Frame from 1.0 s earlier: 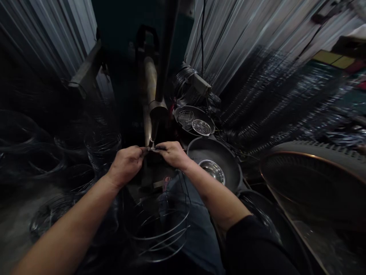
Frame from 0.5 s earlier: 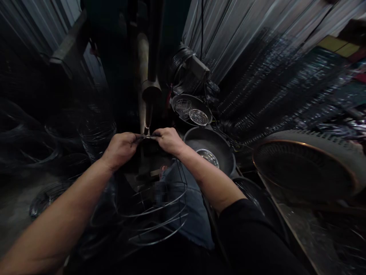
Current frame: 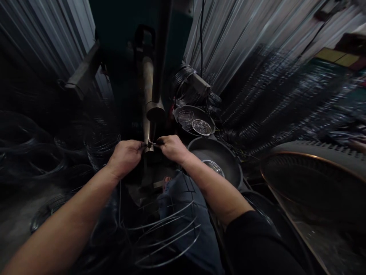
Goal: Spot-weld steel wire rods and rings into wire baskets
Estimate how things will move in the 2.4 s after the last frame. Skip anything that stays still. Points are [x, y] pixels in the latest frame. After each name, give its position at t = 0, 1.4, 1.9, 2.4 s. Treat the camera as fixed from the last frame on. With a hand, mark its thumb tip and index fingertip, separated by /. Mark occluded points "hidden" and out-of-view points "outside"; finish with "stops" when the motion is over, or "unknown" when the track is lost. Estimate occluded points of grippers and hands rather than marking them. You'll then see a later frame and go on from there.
left hand: [144, 147]/[148, 149] [134, 149]/[134, 146] [135, 150]/[134, 146] [137, 149]/[137, 146]
right hand: [157, 145]/[153, 145] [160, 144]/[159, 141] [162, 145]/[163, 142] [163, 145]/[167, 144]

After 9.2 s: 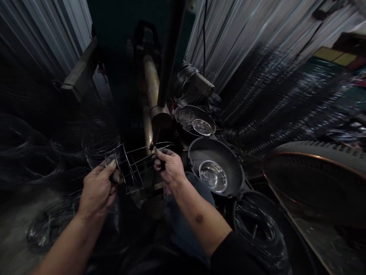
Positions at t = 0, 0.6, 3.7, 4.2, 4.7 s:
steel wire basket: [133, 166] [135, 169] hidden hidden [144, 189]

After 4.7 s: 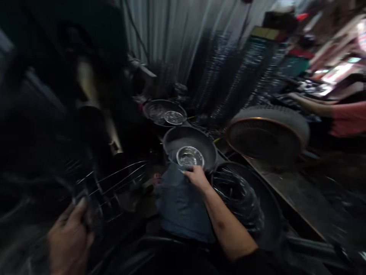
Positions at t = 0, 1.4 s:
steel wire basket: [109, 191] [89, 172]
left hand: [82, 201]/[78, 203] [66, 177]/[70, 177]
right hand: [178, 172]/[180, 173] [106, 152]/[113, 153]

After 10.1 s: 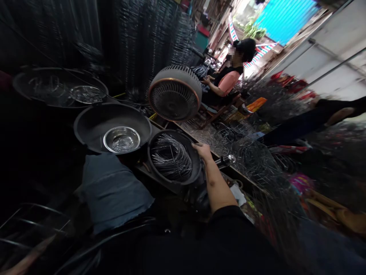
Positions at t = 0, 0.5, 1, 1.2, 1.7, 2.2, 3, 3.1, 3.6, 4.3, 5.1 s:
bunch of curved wire rods: hidden [169, 129] [50, 147] outside outside outside outside outside outside outside outside
right hand: [189, 145]/[191, 147] [174, 131]/[178, 130] unknown

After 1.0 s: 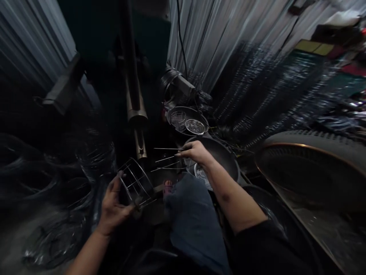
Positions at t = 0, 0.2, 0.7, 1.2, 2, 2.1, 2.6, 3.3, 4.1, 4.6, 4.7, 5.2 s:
steel wire basket frame: [136, 183] [134, 176] [133, 167] [134, 163] [133, 163] [133, 163] [134, 161] [134, 160] [135, 160] [134, 159] stops
bunch of curved wire rods: [195, 166] [160, 154] [157, 150] [156, 148] [155, 145] [155, 145] [155, 143] [155, 143] [159, 148] [155, 146] [155, 146] [154, 144]
left hand: [139, 195]/[121, 172] [135, 187]/[119, 164] [135, 178]/[121, 156] [137, 176]/[121, 152] [137, 175]/[121, 151] [137, 175]/[121, 151] [137, 175]/[122, 151] [136, 174]/[123, 150] [135, 173]/[120, 150] [134, 170]/[119, 148] [134, 171]/[119, 148] [135, 168]/[120, 145]

